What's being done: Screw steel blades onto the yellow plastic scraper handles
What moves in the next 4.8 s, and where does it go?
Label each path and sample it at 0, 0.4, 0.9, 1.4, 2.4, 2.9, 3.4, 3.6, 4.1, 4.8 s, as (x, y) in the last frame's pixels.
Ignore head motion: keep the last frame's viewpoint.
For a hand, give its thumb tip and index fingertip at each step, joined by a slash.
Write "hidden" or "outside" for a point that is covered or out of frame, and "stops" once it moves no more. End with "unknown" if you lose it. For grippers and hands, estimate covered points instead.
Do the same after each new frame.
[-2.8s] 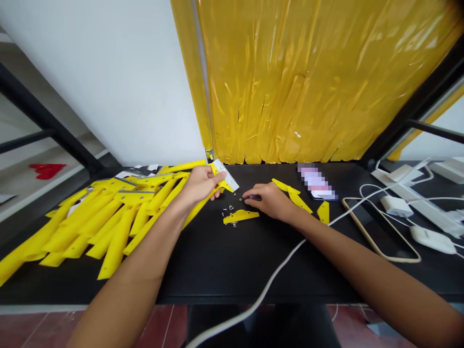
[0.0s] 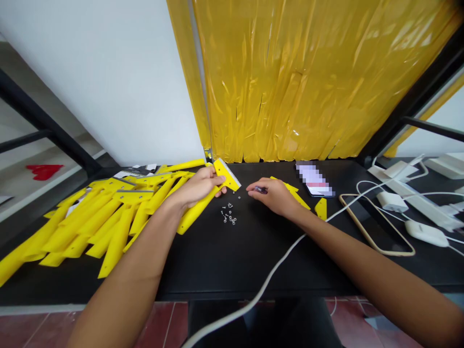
yellow plastic scraper handle: (204, 201) (205, 203) (210, 207) (218, 213) (219, 212) (224, 201) (225, 199) (215, 190) (201, 195) (200, 195)
steel scraper blade: (231, 173) (233, 177) (240, 185) (253, 198) (254, 194) (259, 193) (260, 193) (247, 175) (217, 159) (217, 159)
yellow plastic clamp plate: (226, 175) (228, 179) (236, 187) (246, 195) (248, 194) (252, 193) (254, 192) (241, 178) (215, 164) (215, 165)
small thin screwdriver: (260, 189) (249, 196) (263, 182) (258, 183) (261, 185) (271, 188) (274, 197) (272, 195) (266, 176) (252, 182)
left hand: (228, 180)/(227, 183) (230, 184)/(228, 185) (240, 189)/(234, 190) (251, 196)/(248, 194) (251, 197)/(244, 191) (249, 191)/(246, 172) (245, 198)/(255, 183) (236, 185)/(244, 174) (226, 172)/(225, 179) (224, 172)/(224, 180)
right hand: (250, 193)/(247, 192) (242, 198)/(240, 199) (249, 188)/(249, 190) (245, 186)/(244, 187) (244, 188)/(249, 190) (249, 184)/(256, 191) (253, 183)/(255, 187) (257, 172)/(250, 180) (253, 175)/(250, 182) (251, 179)/(250, 182)

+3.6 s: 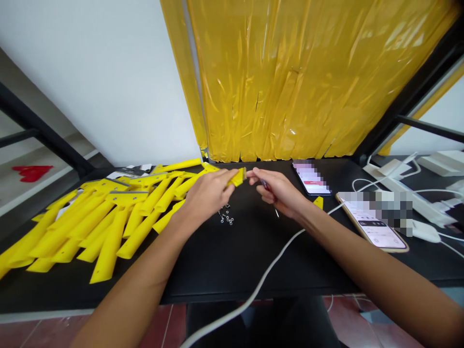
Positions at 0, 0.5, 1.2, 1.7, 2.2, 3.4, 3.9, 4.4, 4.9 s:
yellow plastic scraper handle: (212, 190) (197, 195) (196, 196) (209, 202) stops
steel scraper blade: (244, 175) (214, 158) (213, 159) (226, 169) stops
yellow plastic clamp plate: (238, 178) (212, 164) (212, 165) (225, 174) stops
small thin screwdriver: (269, 194) (263, 176) (249, 182) (262, 167) (261, 167) (264, 172) stops
tiny metal screw: hidden (231, 192) (231, 192) (238, 173) (238, 174) (238, 179) stops
left hand: (233, 184)/(241, 173) (222, 172)/(222, 179) (221, 172)/(221, 180) (231, 182)/(232, 185) (230, 183)/(234, 184) (231, 182)/(233, 183) (236, 179)/(234, 183) stops
right hand: (254, 172)/(248, 180) (250, 175)/(248, 182) (248, 178)/(247, 181) (275, 159)/(269, 163) (273, 161)/(267, 165) (270, 165)/(266, 172) stops

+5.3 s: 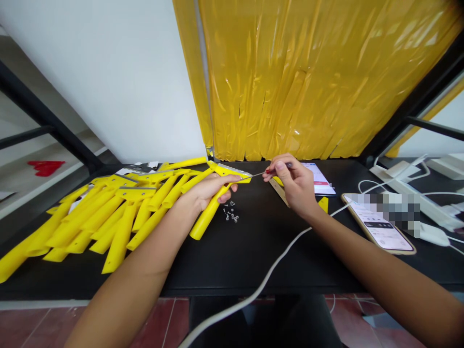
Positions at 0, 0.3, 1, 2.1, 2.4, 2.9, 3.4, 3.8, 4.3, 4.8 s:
yellow plastic scraper handle: (215, 202) (215, 202) (215, 203) (215, 194) (214, 192) (213, 190) (210, 196) stops
steel scraper blade: (233, 169) (233, 169) (234, 171) (226, 157) (227, 157) (232, 158) (227, 163) stops
yellow plastic clamp plate: (232, 174) (231, 174) (232, 175) (225, 164) (226, 163) (230, 164) (225, 169) stops
small thin screwdriver: (269, 171) (269, 170) (269, 175) (260, 177) (261, 177) (261, 176) (258, 181) (260, 182) (257, 182) (256, 183)
left hand: (242, 178)/(237, 187) (242, 178)/(238, 186) (244, 179)/(237, 190) (231, 172)/(233, 179) (231, 171)/(232, 180) (235, 171)/(234, 177) (231, 176)/(231, 184) (230, 176)/(229, 184) (230, 176)/(228, 184) (233, 178)/(231, 185)
right hand: (279, 164)/(272, 170) (281, 162)/(274, 169) (271, 173)/(266, 177) (262, 179)/(268, 184) (262, 180)/(265, 182) (262, 180)/(263, 183) (261, 182)/(261, 191) (261, 181)/(261, 190) (258, 186)/(259, 189) (256, 185)/(258, 194)

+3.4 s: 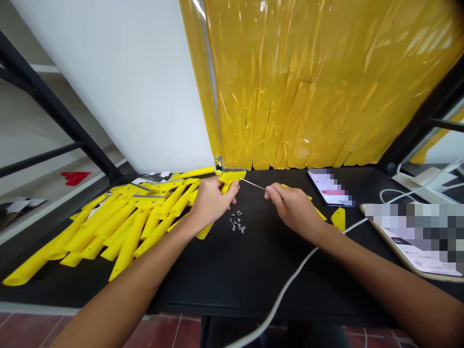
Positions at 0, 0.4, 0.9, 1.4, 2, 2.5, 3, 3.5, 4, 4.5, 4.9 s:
yellow plastic scraper handle: (217, 204) (217, 205) (216, 206) (218, 205) (215, 197) (227, 221) (269, 222) (266, 225) (260, 234) (263, 237) (267, 241)
steel scraper blade: (233, 171) (233, 171) (232, 170) (235, 171) (220, 158) (251, 183) (263, 178) (262, 181) (260, 186) (259, 190) (259, 193)
yellow plastic clamp plate: (232, 177) (232, 177) (231, 176) (233, 177) (220, 164) (248, 190) hidden hidden hidden hidden hidden
small thin screwdriver: (265, 189) (267, 190) (264, 190) (263, 191) (263, 187) (279, 189) (289, 176) (287, 179) (280, 182) stops
left hand: (238, 183)/(238, 192) (236, 184)/(236, 192) (236, 184)/(235, 192) (240, 185)/(238, 194) (232, 170)/(235, 178) (257, 197)/(253, 204) (241, 215)/(246, 210) (245, 199)/(246, 200) (248, 197)/(257, 196) (250, 199)/(255, 199) (250, 203)/(253, 201)
right hand: (269, 190)/(269, 200) (268, 189)/(269, 199) (265, 194)/(266, 198) (263, 193)/(266, 203) (260, 191)/(264, 198) (260, 193)/(263, 200) (276, 177)/(283, 186) (273, 179)/(281, 189) (267, 184)/(273, 195) (266, 185)/(274, 198) (264, 187)/(273, 198)

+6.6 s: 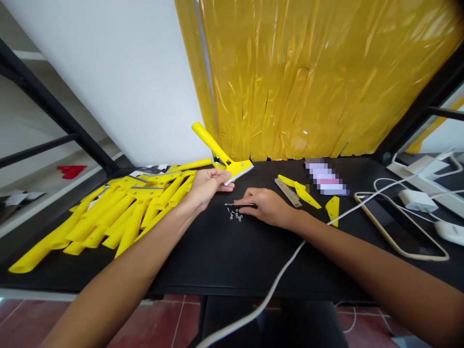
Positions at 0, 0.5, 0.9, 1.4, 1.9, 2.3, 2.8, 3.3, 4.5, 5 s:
yellow plastic scraper handle: (216, 149) (220, 156) (234, 160) (233, 159) (236, 158) (245, 161) (252, 161) (248, 156) (259, 179) (264, 185)
steel scraper blade: (240, 175) (246, 180) (246, 196) (245, 196) (250, 194) (257, 197) (254, 204) (248, 201) (246, 208) (238, 186)
yellow plastic clamp plate: (238, 169) (243, 175) (251, 185) (250, 183) (257, 182) (259, 190) (255, 198) (253, 193) (247, 201) (245, 185)
small thin screwdriver: (241, 204) (252, 194) (262, 184) (262, 185) (269, 174) (274, 170) (264, 196) (263, 192) hidden (268, 180)
left hand: (233, 174)/(231, 175) (239, 186)/(237, 183) (251, 192)/(251, 191) (249, 192)/(251, 190) (255, 191)/(252, 192) (252, 193)/(251, 198) (253, 198)/(251, 202) (253, 198)/(252, 197) (238, 199)/(241, 204) (241, 191)/(252, 190)
right hand: (240, 211)/(232, 206) (241, 197)/(240, 199) (248, 187)/(244, 186) (250, 187)/(247, 188) (252, 186)/(257, 169) (261, 173)/(267, 181) (256, 195)/(248, 190) (255, 193)/(250, 192) (259, 196)/(245, 195) (255, 187)/(252, 184)

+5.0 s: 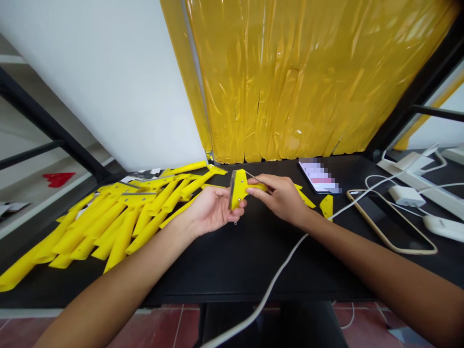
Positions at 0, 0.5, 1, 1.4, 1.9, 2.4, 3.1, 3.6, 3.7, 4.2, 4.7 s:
yellow plastic scraper handle: (258, 188) (264, 180) (254, 171) (252, 165) (247, 169) (238, 165) (232, 163) (234, 165) stops
steel scraper blade: (232, 189) (239, 177) (223, 168) (214, 165) (220, 162) (224, 160) (220, 158) (222, 159) (222, 160) (224, 160) (226, 161)
yellow plastic clamp plate: (239, 189) (246, 178) (229, 169) (222, 165) (227, 162) (229, 161) (225, 159) (227, 160) (226, 160) (228, 161) (230, 162)
small thin screwdriver: (262, 183) (268, 175) (256, 171) (253, 184) (250, 182) (252, 182) (250, 183) (250, 185) (250, 185) (248, 188) (250, 185)
tiny metal screw: (239, 198) (245, 187) (232, 179) (228, 177) (229, 176) hidden hidden hidden hidden hidden hidden
left hand: (235, 194)/(246, 193) (239, 184)/(248, 186) (235, 184)/(235, 180) (231, 178)/(232, 177) (235, 179)/(230, 178) (228, 176)/(225, 178) stops
right hand: (249, 190)/(246, 187) (256, 181)/(258, 179) (264, 176)/(252, 166) (255, 186)/(243, 179) (255, 187)/(243, 181) (252, 185)/(249, 185) (255, 183)/(251, 193) (249, 188)/(253, 192) (250, 186)/(254, 193) (252, 184)/(250, 200) (249, 188)/(254, 192)

